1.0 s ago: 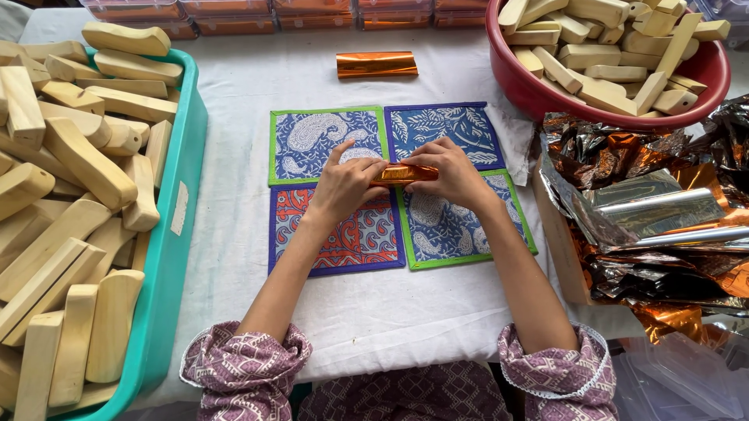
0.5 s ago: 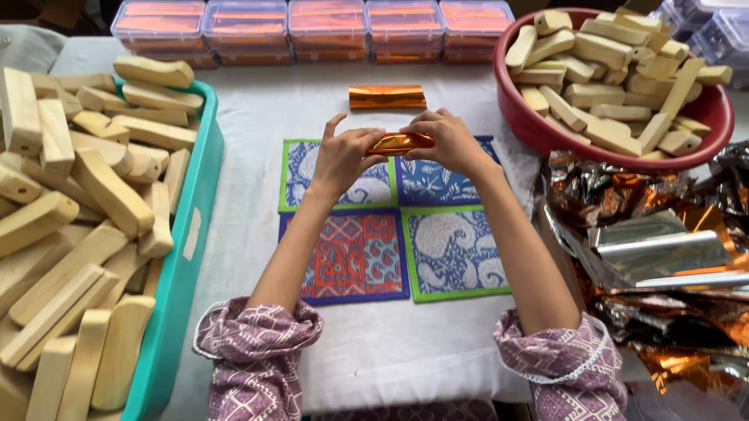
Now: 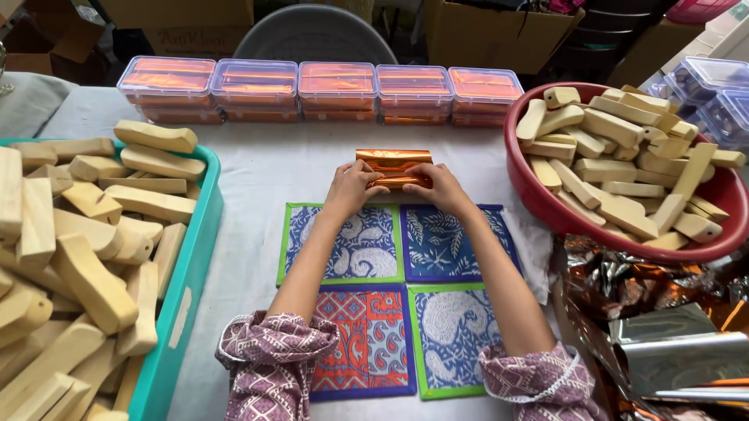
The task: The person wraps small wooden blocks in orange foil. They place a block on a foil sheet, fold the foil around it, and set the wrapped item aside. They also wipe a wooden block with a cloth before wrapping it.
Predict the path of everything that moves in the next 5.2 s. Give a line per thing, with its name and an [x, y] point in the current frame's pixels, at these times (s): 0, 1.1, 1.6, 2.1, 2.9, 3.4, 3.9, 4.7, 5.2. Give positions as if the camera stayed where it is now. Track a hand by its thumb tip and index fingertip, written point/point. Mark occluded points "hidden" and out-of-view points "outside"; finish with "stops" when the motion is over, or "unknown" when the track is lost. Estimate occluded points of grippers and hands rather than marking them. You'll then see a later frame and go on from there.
orange foil-wrapped block: [396, 181] [397, 159] [392, 158] [397, 168] [403, 149] stops
left hand: [386, 190]/[379, 174] [377, 163]/[355, 138] [383, 187]/[366, 135] [396, 192]/[389, 170] [413, 268]/[403, 231] [417, 273]/[405, 236] [445, 329]/[435, 243] [447, 338]/[429, 262] [445, 300]/[440, 276]
right hand: [404, 190]/[406, 173] [428, 158]/[445, 137] [404, 180]/[428, 134] [409, 176]/[419, 162] [408, 229]/[404, 207] [397, 234]/[402, 210] [429, 223]/[428, 200] [406, 235]/[403, 210] [398, 248]/[395, 212]

